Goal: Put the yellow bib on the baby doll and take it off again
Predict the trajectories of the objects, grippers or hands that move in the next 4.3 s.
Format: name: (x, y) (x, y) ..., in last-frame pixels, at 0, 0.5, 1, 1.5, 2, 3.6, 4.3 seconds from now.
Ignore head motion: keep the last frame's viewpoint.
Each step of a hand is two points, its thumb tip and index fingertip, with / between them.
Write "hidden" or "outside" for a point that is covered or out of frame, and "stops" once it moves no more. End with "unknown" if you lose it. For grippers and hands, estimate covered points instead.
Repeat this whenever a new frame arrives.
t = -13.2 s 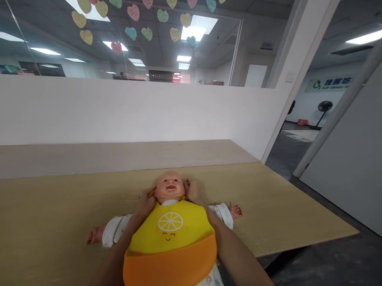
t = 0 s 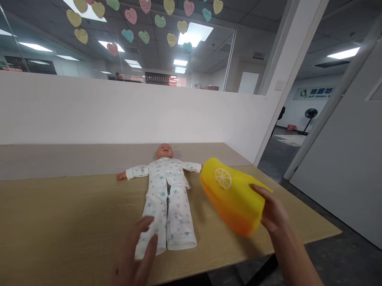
yellow bib with orange pocket: (233, 195) (198, 239) (168, 170) (167, 164) (166, 169) (168, 177) (168, 177)
baby doll in white pajamas: (167, 181) (167, 181) (167, 181) (167, 181) (167, 181) (165, 148) (164, 148)
left hand: (152, 231)/(150, 216) (119, 246)/(141, 238) (145, 156)/(151, 154) (156, 147)/(157, 148) (156, 154)/(157, 155) (158, 153)/(162, 154) (158, 156)/(157, 152)
right hand: (249, 188)/(243, 182) (222, 206)/(202, 193) (193, 127)/(180, 138) (175, 138)/(174, 143) unknown

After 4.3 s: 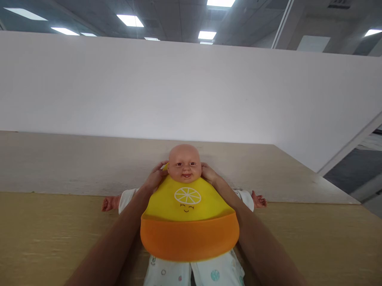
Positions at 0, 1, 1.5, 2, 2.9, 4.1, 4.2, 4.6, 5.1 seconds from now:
left hand: (173, 172)/(171, 161) (172, 169)/(168, 159) (172, 173)/(167, 158) (172, 170)/(169, 162) (168, 162)/(166, 158) (172, 166)/(168, 164) (172, 166)/(168, 163) (173, 165)/(167, 166) (170, 164)/(169, 164)

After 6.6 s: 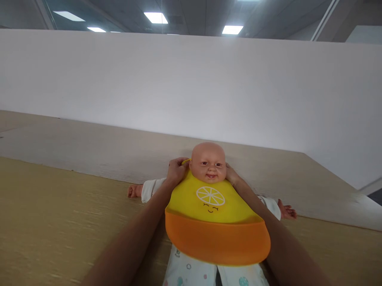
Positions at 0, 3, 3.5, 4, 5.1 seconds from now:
yellow bib with orange pocket: (213, 215) (215, 217) (214, 217) (210, 218) (205, 216)
left hand: (190, 164)/(192, 163) (188, 166)/(183, 171) (186, 163)/(184, 167) (190, 165)/(190, 168) (185, 163)/(192, 164)

